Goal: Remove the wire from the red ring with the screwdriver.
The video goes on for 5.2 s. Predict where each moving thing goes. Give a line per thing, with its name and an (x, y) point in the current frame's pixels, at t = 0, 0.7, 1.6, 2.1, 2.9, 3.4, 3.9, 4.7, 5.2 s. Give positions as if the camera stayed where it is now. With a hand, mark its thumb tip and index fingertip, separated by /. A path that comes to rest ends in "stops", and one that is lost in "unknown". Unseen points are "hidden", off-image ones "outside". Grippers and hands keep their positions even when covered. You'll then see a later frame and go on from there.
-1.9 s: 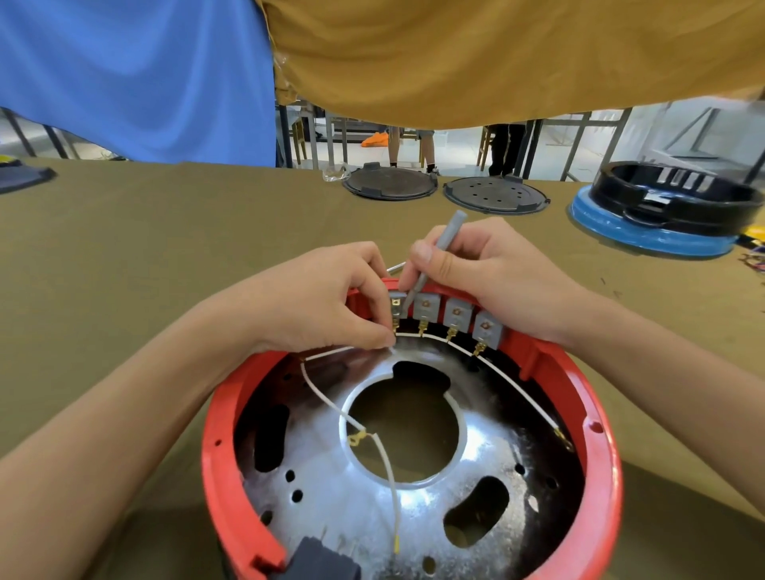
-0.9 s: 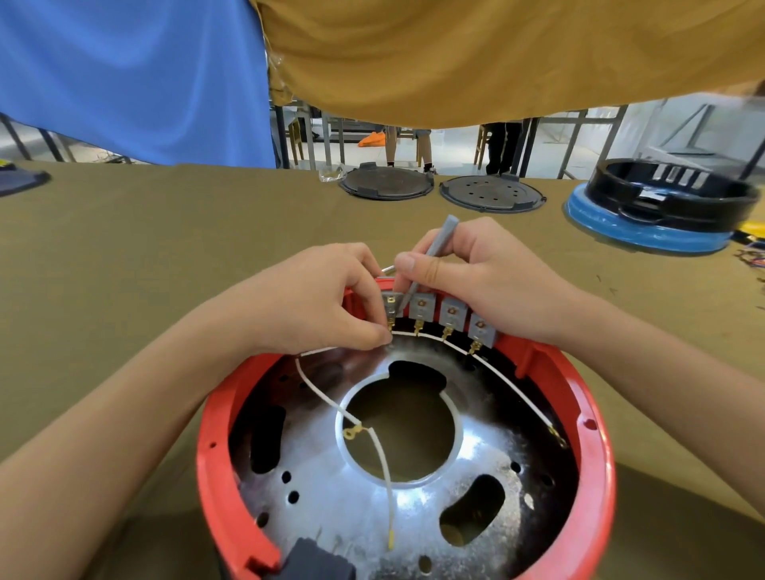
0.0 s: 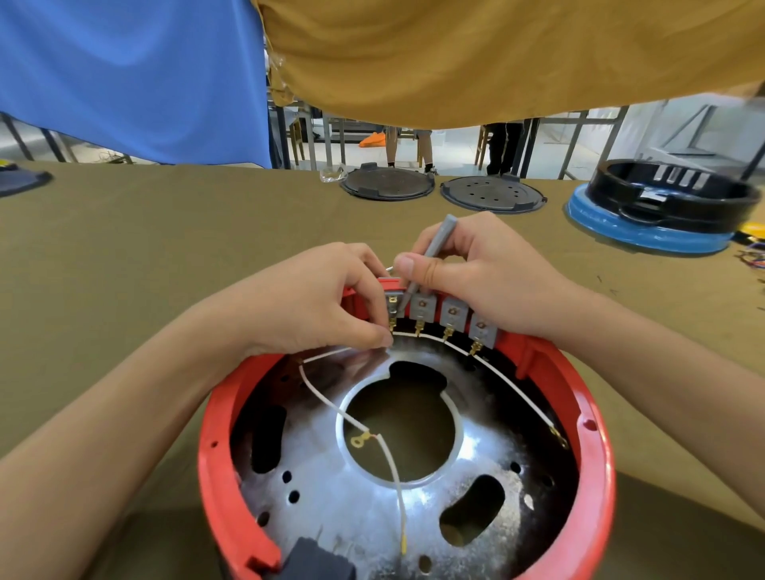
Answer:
gray screwdriver: (424, 263) (426, 270) (428, 265) (425, 261) (430, 271) (426, 260) (464, 269) (450, 282) (463, 290)
left hand: (399, 341)/(396, 342) (401, 344)/(398, 344) (403, 346)/(397, 347) (402, 344)/(399, 342) (403, 342)/(399, 344) (402, 343)/(399, 340) (398, 337)/(392, 341) (404, 348)/(422, 337) (403, 343)/(418, 337)
right hand: (390, 257)/(410, 286) (390, 284)/(399, 290) (396, 267)/(402, 287) (395, 247)/(397, 286) (392, 285)/(401, 290) (388, 253)/(418, 269) (426, 266)/(450, 271) (408, 270)/(442, 286) (425, 304)/(444, 302)

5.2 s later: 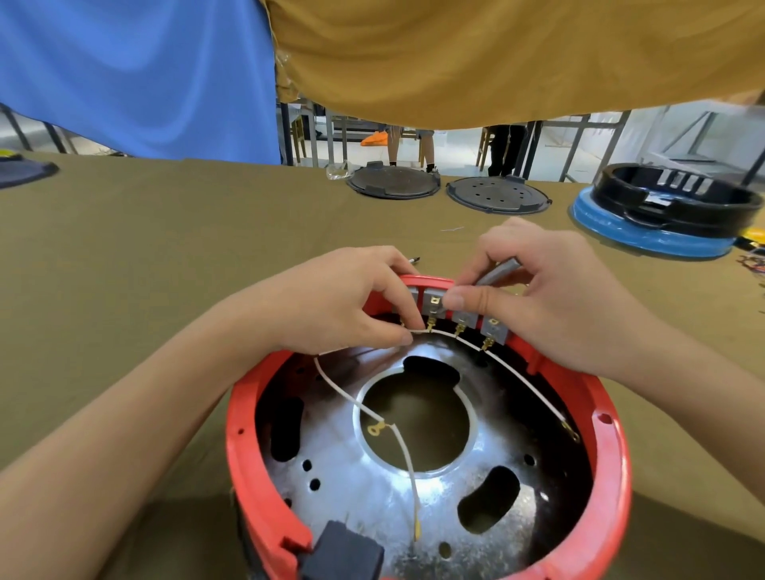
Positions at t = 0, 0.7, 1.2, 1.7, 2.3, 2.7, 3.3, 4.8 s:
gray screwdriver: (478, 287) (466, 269) (477, 283) (516, 276) (502, 299) (498, 300) (486, 282) (474, 270)
red ring housing with metal plate and white wire: (427, 432) (425, 435) (424, 435) (420, 434) (412, 433) (414, 434) (417, 435) (405, 436)
left hand: (416, 338)/(430, 333) (419, 343)/(435, 336) (417, 342)/(434, 335) (424, 341)/(439, 331) (421, 340)/(446, 338) (421, 337)/(437, 334) (423, 337)/(439, 338) (420, 337)/(442, 336)
right hand: (440, 300)/(459, 298) (422, 254)/(458, 276) (438, 279)/(462, 288) (470, 274)/(501, 288) (463, 317)/(481, 315) (465, 314)/(461, 310) (451, 280)/(476, 299) (470, 220)/(485, 269)

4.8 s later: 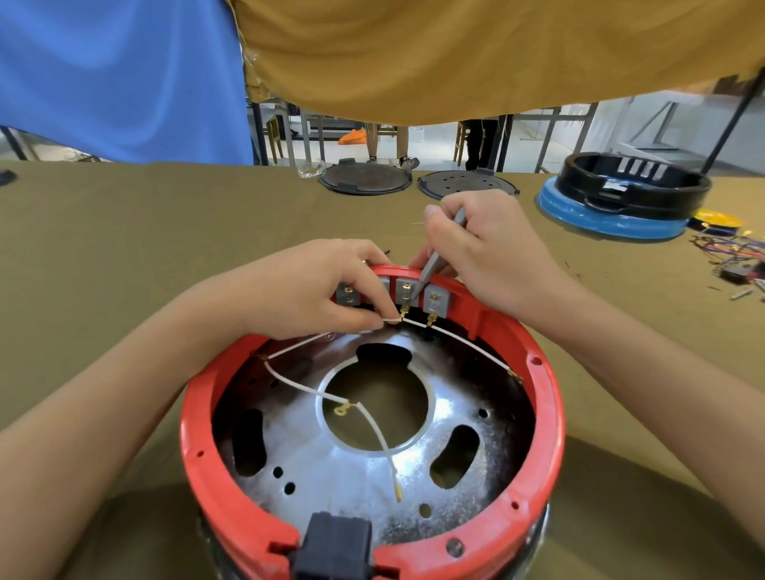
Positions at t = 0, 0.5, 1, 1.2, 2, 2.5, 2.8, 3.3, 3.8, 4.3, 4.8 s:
right hand: (428, 210)/(445, 256) (411, 215)/(422, 267) (391, 242)/(437, 262) (389, 227)/(426, 260) (400, 235)/(433, 265) (402, 227)/(420, 287) (400, 222)/(431, 271) (390, 246)/(434, 273) (399, 227)/(443, 266) (399, 227)/(432, 272) (402, 224)/(424, 271)

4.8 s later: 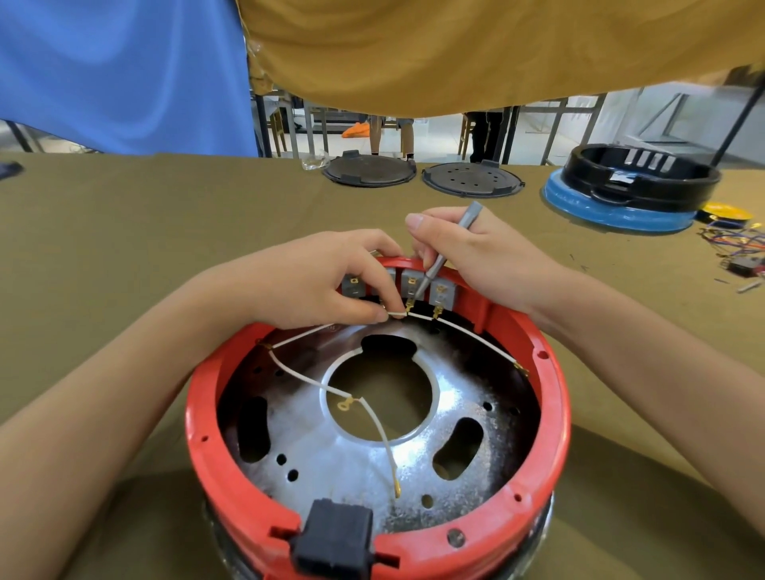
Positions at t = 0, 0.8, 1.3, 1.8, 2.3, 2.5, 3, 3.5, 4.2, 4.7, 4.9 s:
gray screwdriver: (443, 255) (441, 251) (443, 244) (437, 251) (442, 246) (458, 250) (462, 278) (463, 260) (463, 261) (465, 254) (469, 259)
left hand: (391, 319)/(410, 316) (392, 318)/(409, 317) (393, 317)/(414, 316) (393, 318)/(413, 315) (394, 318)/(415, 316) (393, 318)/(412, 317) (385, 323)/(408, 311) (401, 340)/(435, 324) stops
right hand: (406, 213)/(428, 261) (392, 227)/(447, 259) (401, 207)/(419, 258) (387, 223)/(432, 266) (400, 205)/(418, 263) (415, 204)/(436, 267) (410, 271)/(454, 295) (411, 239)/(445, 285) (415, 239)/(450, 283) (423, 211)/(447, 268) (405, 253)/(459, 229)

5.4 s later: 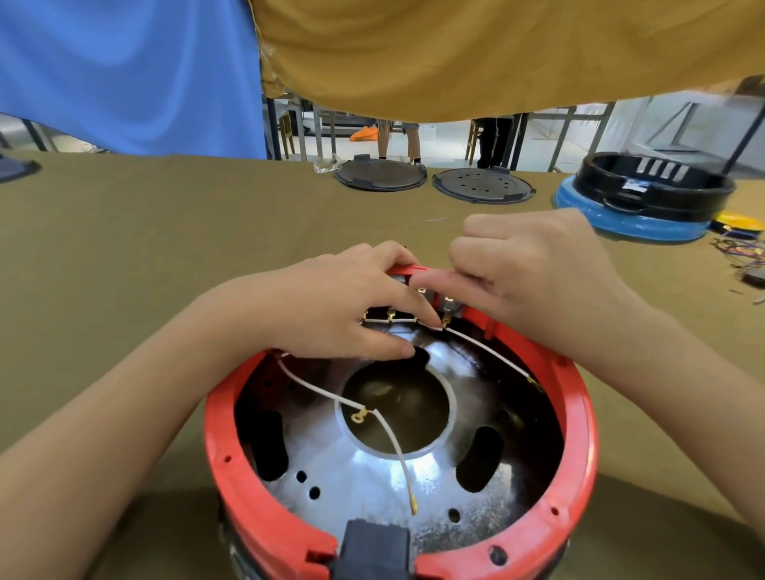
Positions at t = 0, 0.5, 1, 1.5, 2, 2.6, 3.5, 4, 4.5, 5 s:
gray screwdriver: (469, 291) (478, 272) (484, 276) (488, 275) (486, 280) (484, 286) (483, 282) (483, 277) (488, 276) (488, 264)
right hand: (415, 267)/(482, 274) (450, 214)/(498, 258) (466, 208)/(510, 262) (450, 228)/(499, 271) (420, 281)/(488, 293) (431, 258)/(503, 280) (426, 267)/(496, 281) (426, 254)/(495, 278) (434, 235)/(494, 275) (452, 227)/(478, 243)

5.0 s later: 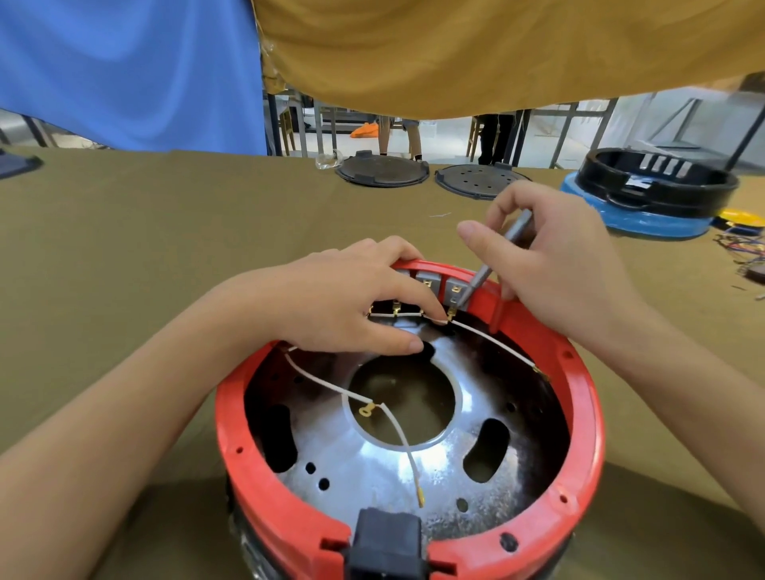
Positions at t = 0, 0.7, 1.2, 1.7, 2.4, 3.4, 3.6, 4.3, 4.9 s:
left hand: (430, 345)/(453, 322) (430, 347)/(452, 322) (431, 348)/(455, 321) (433, 347)/(458, 322) (432, 349)/(456, 322) (433, 344)/(459, 324) (437, 337)/(456, 326) (441, 325)/(451, 324) (442, 323)/(446, 322)
right hand: (458, 221)/(484, 238) (463, 197)/(479, 261) (461, 211)/(471, 284) (462, 223)/(492, 271) (473, 207)/(486, 282) (463, 229)/(502, 278) (463, 224)/(489, 283) (459, 225)/(473, 288) (458, 216)/(501, 268)

